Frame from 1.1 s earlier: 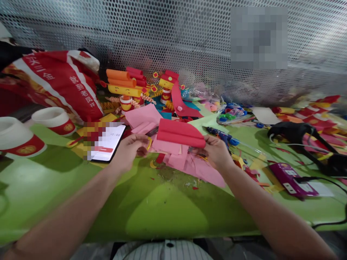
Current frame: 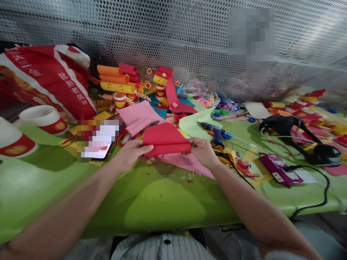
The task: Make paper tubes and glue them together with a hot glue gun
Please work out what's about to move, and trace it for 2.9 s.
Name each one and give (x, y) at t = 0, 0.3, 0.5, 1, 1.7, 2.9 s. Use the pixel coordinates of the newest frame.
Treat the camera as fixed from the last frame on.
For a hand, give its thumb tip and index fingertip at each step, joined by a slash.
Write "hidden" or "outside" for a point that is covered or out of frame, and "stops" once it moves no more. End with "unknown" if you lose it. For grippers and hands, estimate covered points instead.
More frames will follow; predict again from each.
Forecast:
red paper sheet: (166, 140) (166, 140) (167, 139) (167, 139) (173, 125) (196, 128)
left hand: (156, 149)/(156, 149) (148, 146)/(152, 144) (146, 147)/(151, 145) (150, 147)/(148, 145) (157, 129)/(153, 129) (176, 135)/(171, 135)
right hand: (182, 149)/(182, 147) (183, 148)/(184, 147) (184, 148)/(184, 146) (183, 146)/(183, 145) (206, 129)/(193, 129) (197, 134)/(201, 126)

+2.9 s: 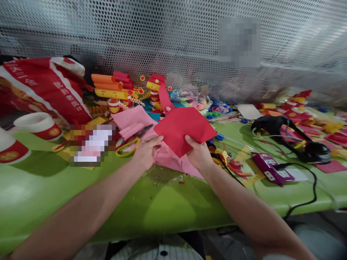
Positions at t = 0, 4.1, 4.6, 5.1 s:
red paper sheet: (184, 130) (191, 126) stops
scissors with yellow and red handles: (133, 141) (146, 148) stops
left hand: (164, 137)/(161, 137) (138, 159)/(150, 146) unknown

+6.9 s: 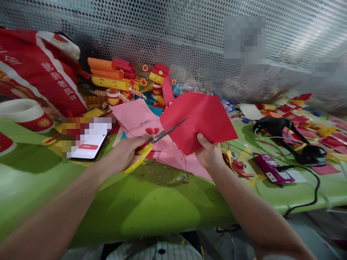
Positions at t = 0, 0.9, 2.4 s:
red paper sheet: (198, 121) (194, 125) (185, 130)
left hand: (147, 149)/(154, 145) (142, 153)/(156, 141) (143, 155)/(152, 150)
right hand: (198, 133)/(206, 121) (194, 137)/(201, 126) (187, 142)/(193, 129)

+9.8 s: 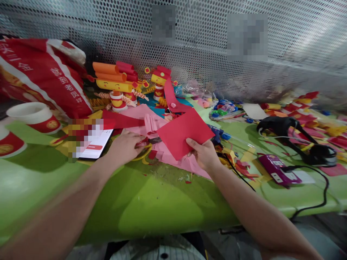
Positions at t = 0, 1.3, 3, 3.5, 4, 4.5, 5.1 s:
red paper sheet: (185, 133) (167, 145) (168, 141) stops
scissors with yellow and red handles: (144, 144) (145, 153) stops
left hand: (145, 145)/(147, 140) (157, 147)/(159, 151) (149, 135)/(146, 145) (154, 142)/(152, 146) unknown
right hand: (186, 139)/(189, 137) (180, 147)/(182, 150) (186, 139)/(185, 145) (186, 138)/(183, 145) (182, 144)/(184, 148) (182, 142)/(182, 145) (192, 134)/(188, 140)

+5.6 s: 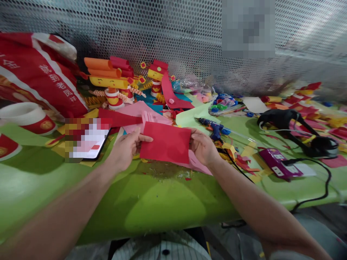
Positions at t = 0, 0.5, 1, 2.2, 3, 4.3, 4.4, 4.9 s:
red paper sheet: (166, 142) (171, 140) (171, 140) (188, 132) (187, 133) stops
scissors with yellow and red handles: (136, 150) (136, 150) (136, 150) (134, 128) (142, 139) stops
left hand: (143, 127)/(150, 140) (153, 143)/(155, 140) (149, 139)/(147, 126) (130, 136)/(135, 124) (134, 146)/(143, 131) stops
right hand: (190, 136)/(185, 132) (186, 135)/(184, 133) (186, 135)/(184, 132) (201, 127)/(200, 124) (199, 128)/(197, 127) (199, 131)/(198, 131) stops

